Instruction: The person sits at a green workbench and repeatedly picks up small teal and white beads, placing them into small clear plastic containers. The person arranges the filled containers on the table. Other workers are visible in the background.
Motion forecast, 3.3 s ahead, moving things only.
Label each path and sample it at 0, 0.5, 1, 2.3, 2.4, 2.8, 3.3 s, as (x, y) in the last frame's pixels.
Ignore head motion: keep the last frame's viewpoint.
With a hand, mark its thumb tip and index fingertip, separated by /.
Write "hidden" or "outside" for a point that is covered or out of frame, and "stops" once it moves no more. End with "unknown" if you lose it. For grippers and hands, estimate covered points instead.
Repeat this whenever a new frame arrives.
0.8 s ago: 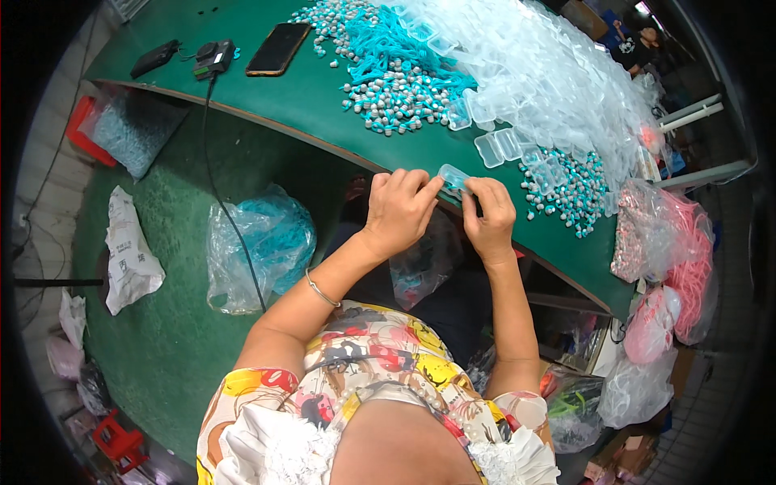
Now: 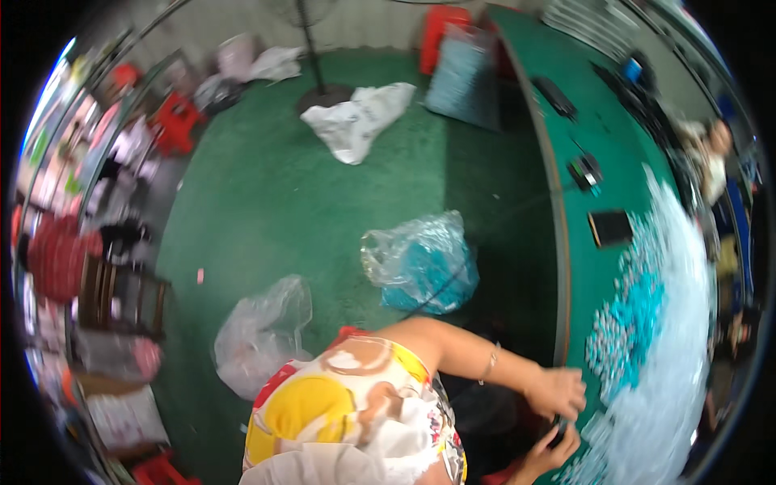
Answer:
small clear plastic case with teal beads: (561, 424) (562, 426) (545, 429) hidden hidden hidden hidden
empty clear hinged plastic case: (597, 429) (597, 429) (597, 429) (597, 429) (597, 429) (606, 417) (592, 421)
left hand: (547, 423)/(567, 416) (551, 432)/(557, 415) (540, 428)/(555, 424) (589, 372)/(587, 368) (591, 365)/(590, 359) (599, 372)/(595, 366) (596, 376)/(593, 370)
right hand: (562, 427)/(571, 424) (556, 424)/(565, 425) (540, 434)/(554, 431) (485, 415)/(494, 412) (515, 427)/(518, 424) (595, 415)/(604, 418) (576, 421)/(585, 422)

